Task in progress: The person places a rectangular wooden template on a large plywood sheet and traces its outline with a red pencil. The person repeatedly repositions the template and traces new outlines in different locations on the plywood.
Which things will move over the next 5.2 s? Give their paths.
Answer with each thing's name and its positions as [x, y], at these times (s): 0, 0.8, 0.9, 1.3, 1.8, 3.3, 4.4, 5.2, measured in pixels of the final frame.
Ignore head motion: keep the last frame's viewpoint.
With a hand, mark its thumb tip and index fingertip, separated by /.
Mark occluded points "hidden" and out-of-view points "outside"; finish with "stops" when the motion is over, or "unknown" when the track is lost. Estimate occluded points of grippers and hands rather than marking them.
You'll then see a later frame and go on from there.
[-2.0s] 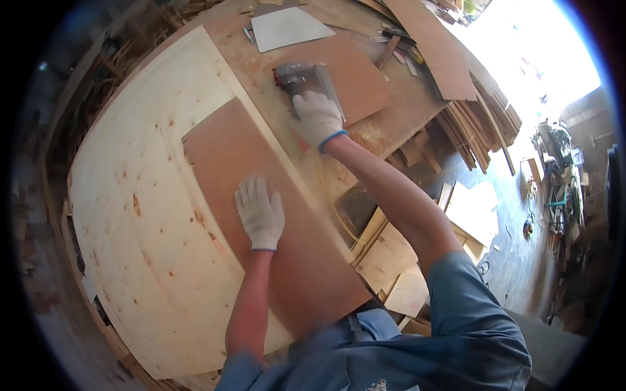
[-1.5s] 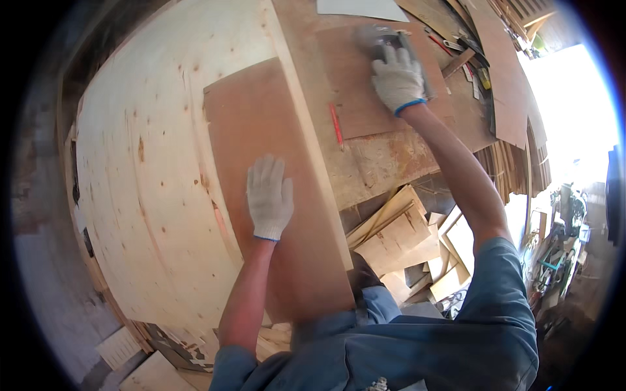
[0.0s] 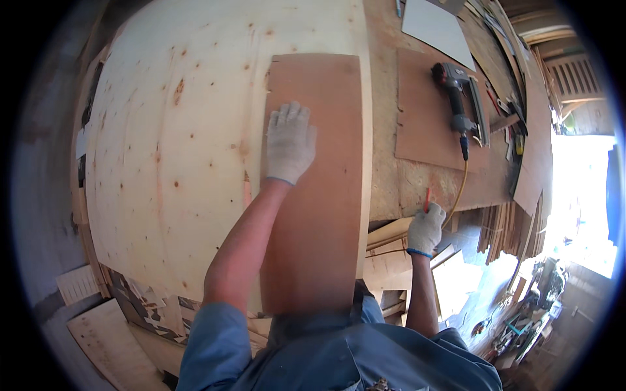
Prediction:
red pencil: [427, 199] [314, 29] [311, 28] [301, 28] [372, 26] hidden [237, 169] hidden
left hand: [310, 126]/[304, 112] [314, 131]/[308, 114] [315, 131]/[308, 114] [315, 132]/[308, 113] [312, 132]/[308, 112] [329, 146]/[325, 131] [333, 140]/[329, 129] [312, 124]/[321, 127]
right hand: [423, 212]/[429, 205] [294, 33]/[293, 44] [293, 28]/[289, 43] [285, 31]/[284, 45] [355, 31]/[360, 44] [258, 76]/[269, 70] [260, 148]/[260, 143] [253, 159]/[260, 152]

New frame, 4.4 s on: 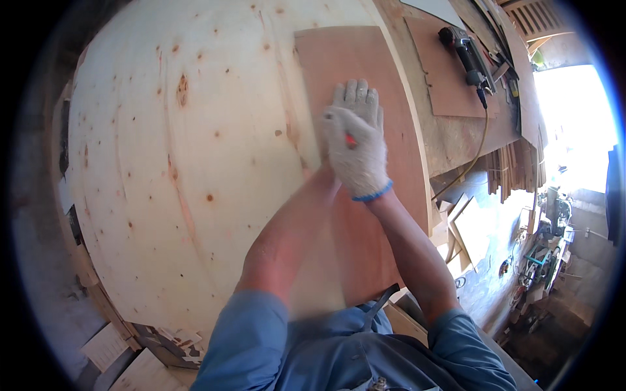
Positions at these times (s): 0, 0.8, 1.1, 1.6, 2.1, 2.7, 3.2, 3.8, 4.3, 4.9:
red pencil: [349, 140] hidden hidden [345, 337] hidden hidden hidden hidden hidden hidden
left hand: [378, 108]/[370, 98] [350, 96]/[358, 98] [362, 125]/[368, 102] [355, 121]/[369, 93] [367, 162]/[373, 140] outside outside [336, 383]/[339, 376] [318, 371]/[321, 361] [275, 344]/[277, 334]
right hand: [333, 121]/[329, 116] [303, 143]/[308, 134] [313, 178]/[318, 171] [340, 323]/[346, 321] [364, 320]/[359, 325] [340, 326]/[331, 328] [327, 342]/[322, 346] [340, 347]/[333, 348] [345, 347]/[340, 350] [352, 345]/[346, 348]

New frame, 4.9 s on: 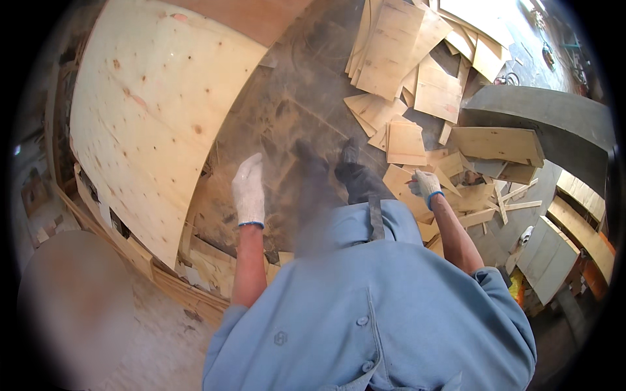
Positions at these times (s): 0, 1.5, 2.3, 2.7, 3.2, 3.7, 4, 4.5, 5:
reddish-brown rectangular wooden template: [256, 10] [256, 10] [256, 10] [256, 10] [243, 1] outside outside outside outside
red pencil: hidden [263, 63] [331, 79] [291, 10] outside outside outside outside outside
left hand: [258, 165]/[259, 156] [224, 4]/outside [231, 18]/[227, 6] [232, 15]/[228, 8] outside outside outside outside outside
right hand: [416, 168]/[413, 177] [251, 59]/[249, 46] [316, 74]/[321, 76] [275, 8]/[277, 5] outside outside outside outside outside

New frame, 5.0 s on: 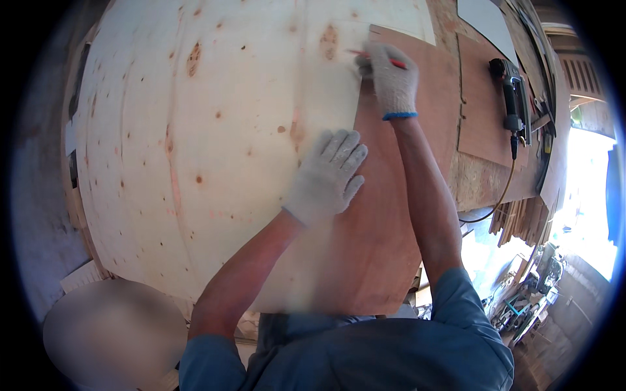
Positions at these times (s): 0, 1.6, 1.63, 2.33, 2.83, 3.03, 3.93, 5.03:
reddish-brown rectangular wooden template: [393, 164] [376, 154] [375, 154] [382, 155] [375, 154] [375, 154] [374, 162] [384, 167]
red pencil: [379, 59] [358, 66] [356, 64] [352, 58] [352, 60] [353, 60] [445, 186] [425, 244]
left hand: [359, 178]/[362, 149] [340, 153]/[335, 128] [340, 153]/[335, 128] [344, 159]/[338, 130] [344, 158]/[339, 130] [343, 157]/[338, 130] [308, 163]/[309, 147] [318, 312]/[326, 293]
right hand: [373, 45]/[366, 48] [348, 59]/[345, 66] [347, 57]/[343, 65] [340, 56]/[340, 58] [342, 54]/[341, 59] [340, 54]/[339, 57] [442, 171]/[445, 161] [426, 230]/[432, 221]

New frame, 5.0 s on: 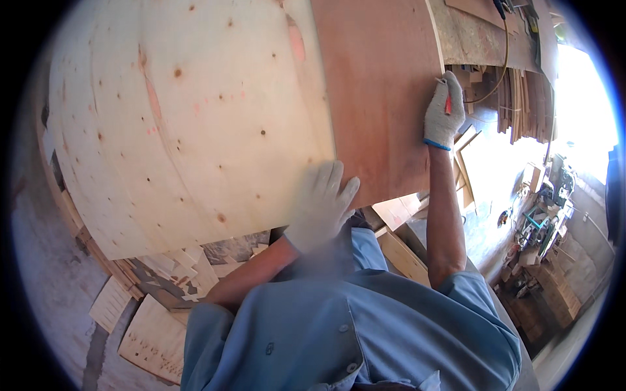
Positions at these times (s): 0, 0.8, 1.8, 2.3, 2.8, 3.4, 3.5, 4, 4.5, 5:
reddish-brown rectangular wooden template: [377, 68] [376, 69] [343, 46] [325, 40] [319, 38] [324, 38] [315, 46] [305, 37] [312, 38] [305, 43]
red pencil: [448, 101] [449, 99] [437, 107] [434, 107] [433, 105] [438, 102] [429, 77] outside outside outside
left hand: [350, 213]/[354, 180] [351, 211]/[352, 179] [347, 216]/[347, 187] [338, 218]/[339, 190] [335, 221]/[334, 194] [338, 220]/[335, 195] [337, 220]/[335, 194] [340, 217]/[338, 191] [335, 221]/[331, 195] outside
right hand: [444, 84]/[447, 75] [443, 80]/[446, 72] [437, 97]/[443, 80] [426, 101]/[439, 81] [423, 97]/[437, 79] [427, 91]/[441, 73] [417, 67]/[430, 45] outside outside outside

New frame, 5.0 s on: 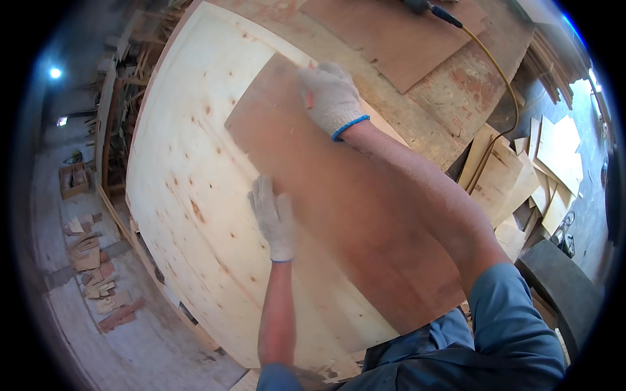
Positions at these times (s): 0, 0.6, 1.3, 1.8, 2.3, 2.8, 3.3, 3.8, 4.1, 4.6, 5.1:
reddish-brown rectangular wooden template: [337, 186] [343, 185] [376, 208] [369, 192] [363, 185] stops
red pencil: [310, 96] [310, 94] [472, 264] [484, 250] [369, 317] [231, 180] [226, 137] [231, 127] [246, 157] [250, 166] [270, 176]
left hand: [283, 197]/[267, 180] [287, 198]/[274, 180] [331, 243]/[317, 226] [406, 320]/[394, 307] [362, 315]/[373, 296] [235, 189]/[241, 180] [226, 137]/[233, 139] [231, 127]/[233, 138] [237, 156]/[244, 166] [246, 173]/[250, 177] [272, 190]/[271, 191]
right hand: [309, 84]/[310, 89] [310, 78]/[311, 90] [460, 257]/[458, 252] [476, 247]/[478, 236] [359, 320]/[355, 291] [278, 175]/[275, 155] [282, 172]/[275, 154] [277, 173]/[275, 156] [278, 171]/[273, 153] [280, 169]/[276, 153] [280, 164]/[278, 153]

